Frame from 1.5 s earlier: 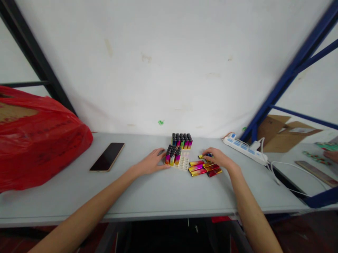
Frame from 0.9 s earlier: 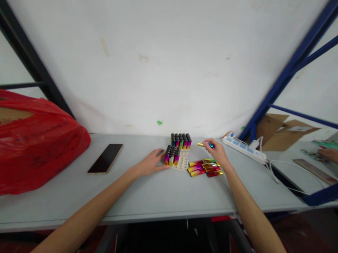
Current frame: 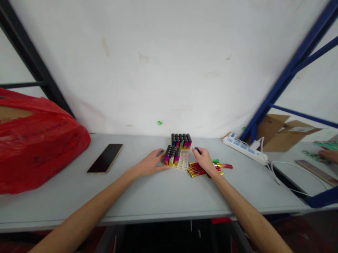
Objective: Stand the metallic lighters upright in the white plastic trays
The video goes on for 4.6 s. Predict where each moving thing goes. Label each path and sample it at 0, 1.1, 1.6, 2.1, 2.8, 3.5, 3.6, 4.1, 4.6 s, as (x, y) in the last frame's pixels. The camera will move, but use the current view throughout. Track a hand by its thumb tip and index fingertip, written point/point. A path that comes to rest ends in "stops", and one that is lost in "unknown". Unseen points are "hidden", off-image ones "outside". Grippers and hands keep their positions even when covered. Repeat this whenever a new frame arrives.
blue and gold metallic lighter: (198, 151) (176, 159) stops
green and gold metallic lighter: (215, 162) (215, 162) (209, 156) (208, 149) (203, 146) (198, 151) (198, 152) (190, 152) (184, 154)
right hand: (190, 146)/(197, 156) (170, 164)/(179, 165) (203, 158)/(200, 155) (202, 148)/(200, 149) (196, 145)/(205, 152) (191, 147)/(197, 157) (189, 149)/(197, 158) (186, 151)/(187, 155) (185, 153)/(187, 156)

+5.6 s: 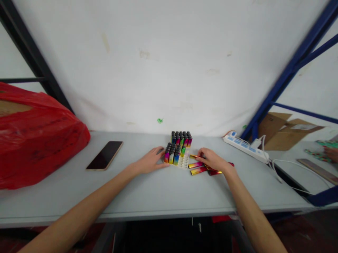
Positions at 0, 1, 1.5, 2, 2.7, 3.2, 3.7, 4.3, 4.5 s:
red and gold metallic lighter: (196, 157) (196, 152) (196, 150) (191, 152) (183, 153) stops
magenta and gold metallic lighter: (196, 165) (196, 165) (196, 165) (196, 165) (196, 163) (196, 162) (196, 149) (193, 152) (194, 151)

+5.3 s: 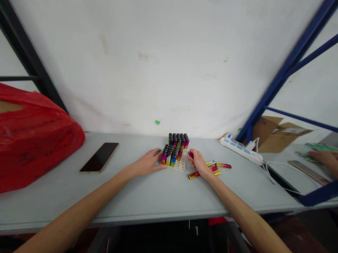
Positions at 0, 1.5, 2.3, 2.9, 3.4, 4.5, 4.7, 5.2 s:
magenta and gold metallic lighter: (191, 155) (180, 157) (179, 158) (179, 158) (179, 158) (179, 158) hidden hidden
red and gold metallic lighter: (196, 174) (196, 174) (193, 159) (193, 152) (193, 151) (184, 158) (181, 158) (179, 160)
right hand: (188, 146)/(193, 159) (178, 158)/(183, 161) (186, 161)/(188, 162) (187, 149)/(192, 153) (186, 147)/(191, 157) (181, 154)/(184, 160) (178, 158)/(182, 162) (175, 161)/(179, 162)

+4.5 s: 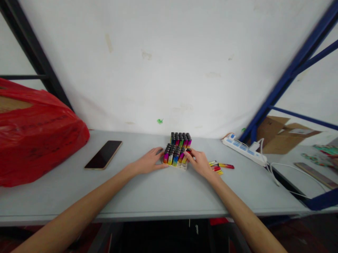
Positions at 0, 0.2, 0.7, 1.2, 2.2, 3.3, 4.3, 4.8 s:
silver and gold metallic lighter: (213, 163) (213, 163) (213, 163) (213, 163) (193, 156) (196, 144) (191, 148) (187, 159)
right hand: (183, 153)/(186, 159) (180, 157)/(184, 161) (177, 160)/(181, 161) (176, 161)/(185, 165) (195, 166)/(194, 155) (197, 137)/(196, 141) (186, 145)/(192, 155) (185, 152)/(193, 159)

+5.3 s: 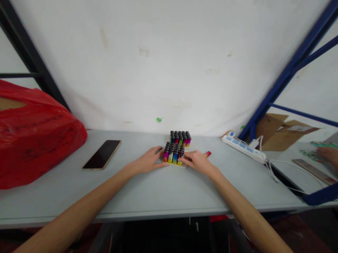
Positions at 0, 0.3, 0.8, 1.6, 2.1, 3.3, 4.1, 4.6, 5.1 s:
red and gold metallic lighter: (207, 155) (207, 155) (207, 155) (201, 144) (199, 146) (188, 151) stops
red and gold metallic lighter: (198, 160) (198, 160) (198, 160) (198, 160) (198, 160) hidden (198, 158) (197, 149) (198, 147)
right hand: (176, 159)/(186, 164) (192, 148)/(195, 156) (205, 158)/(204, 154) (200, 140)/(201, 144) (191, 142)/(196, 152) (185, 150)/(187, 154) (194, 158)/(198, 158) (195, 152)/(198, 152) (197, 139)/(194, 145)

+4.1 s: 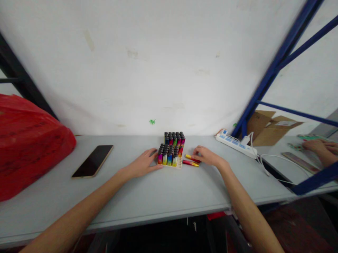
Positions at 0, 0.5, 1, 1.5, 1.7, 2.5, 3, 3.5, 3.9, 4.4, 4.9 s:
red and gold metallic lighter: (193, 158) (192, 149) (192, 147) (192, 150) (192, 149) (183, 154) stops
red and gold metallic lighter: (191, 163) (191, 163) (191, 163) (191, 163) (191, 163) hidden hidden (194, 152) (193, 148) (190, 150) (193, 146)
right hand: (190, 158)/(194, 158) (190, 152)/(193, 152) (190, 140)/(188, 145) (184, 146)/(192, 155) (184, 146)/(191, 154) (179, 153)/(183, 158) (178, 156)/(183, 159) (190, 153)/(192, 155) (190, 143)/(193, 150) (188, 143)/(184, 149) (187, 143)/(191, 149)

